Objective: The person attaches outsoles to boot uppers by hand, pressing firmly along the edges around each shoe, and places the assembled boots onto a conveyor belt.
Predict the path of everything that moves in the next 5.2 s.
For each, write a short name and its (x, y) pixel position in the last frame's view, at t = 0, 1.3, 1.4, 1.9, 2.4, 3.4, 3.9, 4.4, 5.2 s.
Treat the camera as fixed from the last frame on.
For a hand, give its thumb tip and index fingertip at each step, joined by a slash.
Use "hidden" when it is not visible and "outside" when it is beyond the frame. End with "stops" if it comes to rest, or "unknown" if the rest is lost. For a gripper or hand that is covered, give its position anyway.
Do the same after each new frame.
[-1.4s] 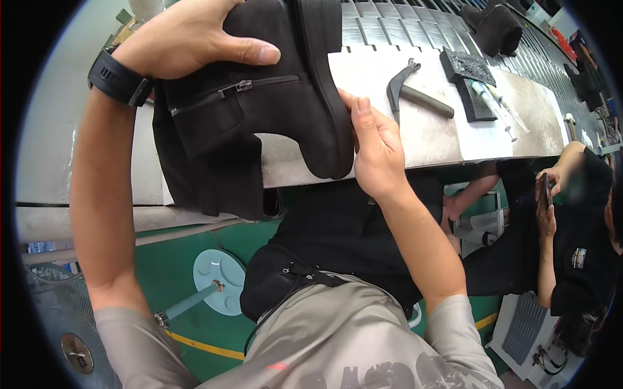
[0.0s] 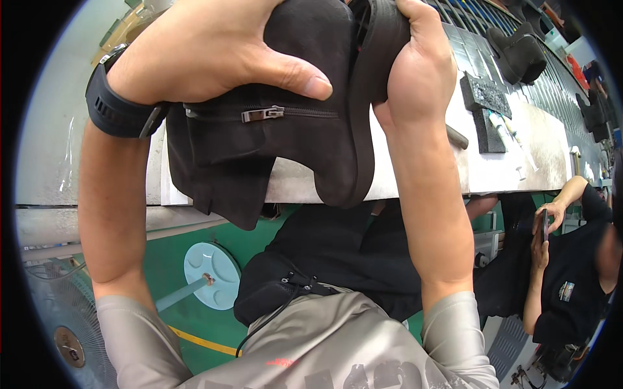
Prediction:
black suede zip boot with sole: (287, 112) (397, 126) (401, 132) (408, 148) (367, 97) (313, 108) (297, 94) (351, 192) (316, 230)
left hand: (340, 108)/(282, 26) (341, 209)/(341, 65) (344, 217)/(350, 69) (343, 217)/(361, 78) (338, 136)/(335, 23) (341, 64)/outside (328, 61)/(305, 37) (333, 245)/(317, 125) (342, 272)/(352, 234)
right hand: outside (464, 61)/(439, 46) (465, 70)/(444, 52) (452, 70)/(430, 65) (419, 7)/(391, 7) outside/(370, 12) (352, 99)/(357, 82) (545, 200)/(417, 100) (454, 253)/(431, 237)

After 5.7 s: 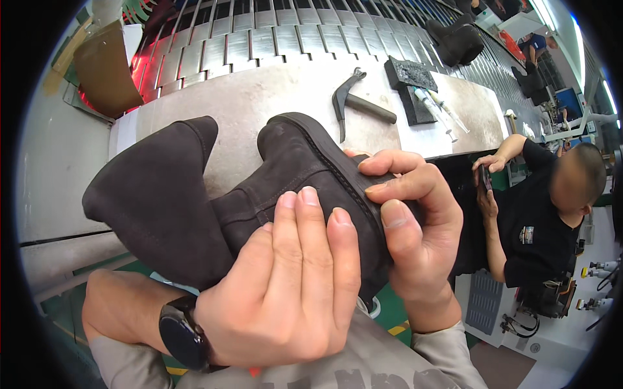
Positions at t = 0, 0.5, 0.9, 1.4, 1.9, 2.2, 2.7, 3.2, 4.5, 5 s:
black suede zip boot with sole: (258, 199) (196, 142) (186, 138) (192, 140) (198, 142) (201, 145) (198, 147) (195, 147) (217, 145) (213, 130)
left hand: (310, 235)/(319, 210) (177, 201)/(191, 177) (240, 205)/(185, 152) (237, 202)/(190, 155) (234, 203)/(195, 162) (235, 205)/(198, 164) (223, 203)/(195, 172) (222, 204)/(192, 171) (241, 114)/(235, 98) (241, 127)/(231, 101)
right hand: (382, 204)/(370, 191) (251, 237)/(235, 196) (256, 187)/(213, 145) (244, 180)/(220, 167) (267, 157)/(233, 114) (259, 167)/(244, 140) (256, 172)/(242, 106) (252, 179)/(238, 103) (264, 123)/(296, 155) (296, 78)/(310, 99)

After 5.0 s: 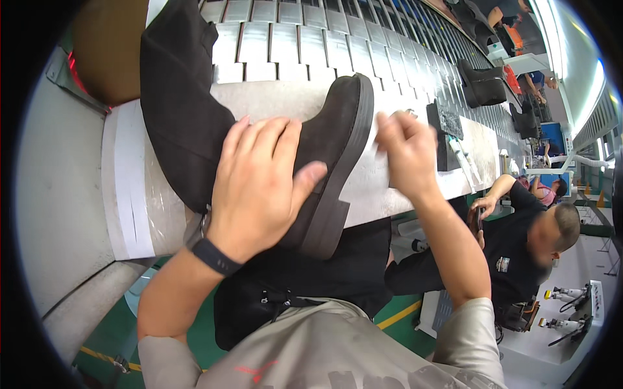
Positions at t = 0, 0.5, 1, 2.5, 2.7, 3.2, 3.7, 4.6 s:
black suede zip boot with sole: (268, 156) (261, 159) (298, 181) (504, 212) (530, 240) (505, 248) (430, 258) (346, 275)
left hand: (309, 162)/(296, 122) (297, 229)/(286, 163) (327, 102)/(283, 114) (500, 103)/(483, 100) (498, 194)/(497, 183) (466, 280)/(475, 261) (289, 240)/(292, 159) (337, 221)/(338, 107)
right hand: (374, 115)/(377, 139) (340, 73)/(328, 76) (402, 106)/(370, 102) (551, 218)/(519, 103) (531, 223)/(505, 151) (467, 277)/(493, 220) (400, 301)/(455, 247) (307, 268)/(343, 246)

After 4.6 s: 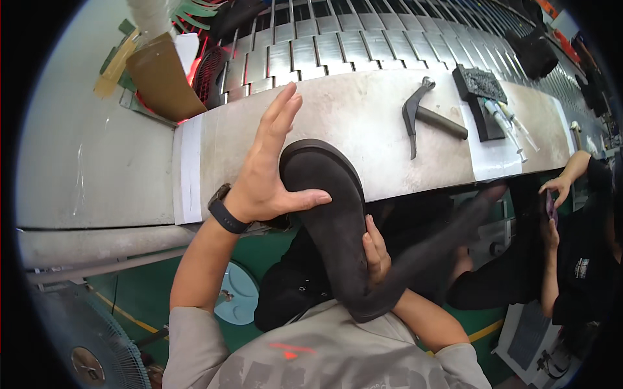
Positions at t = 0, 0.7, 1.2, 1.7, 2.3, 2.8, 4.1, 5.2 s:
black suede zip boot with sole: (346, 248) (340, 257) (366, 236) (425, 253) (389, 10) (391, 25) stops
black ribbed rubber outsole: (210, 78) (210, 78) (210, 78) (210, 78) (210, 78) (210, 78) (210, 78) (220, 65)
left hand: (327, 187)/(293, 87) (329, 191)/(346, 161) (267, 97)/(313, 127) (311, 122)/(342, 145) (196, 378)/outside (300, 263)/(294, 257) (361, 275)/(355, 257) (243, 90)/(217, 73)
right hand: (341, 254)/(367, 228) (352, 255)/(354, 235) (364, 284)/(362, 244) (474, 263)/(482, 234) outside (393, 94)/(402, 85) (311, 217)/(304, 195) (396, 129)/(412, 100)

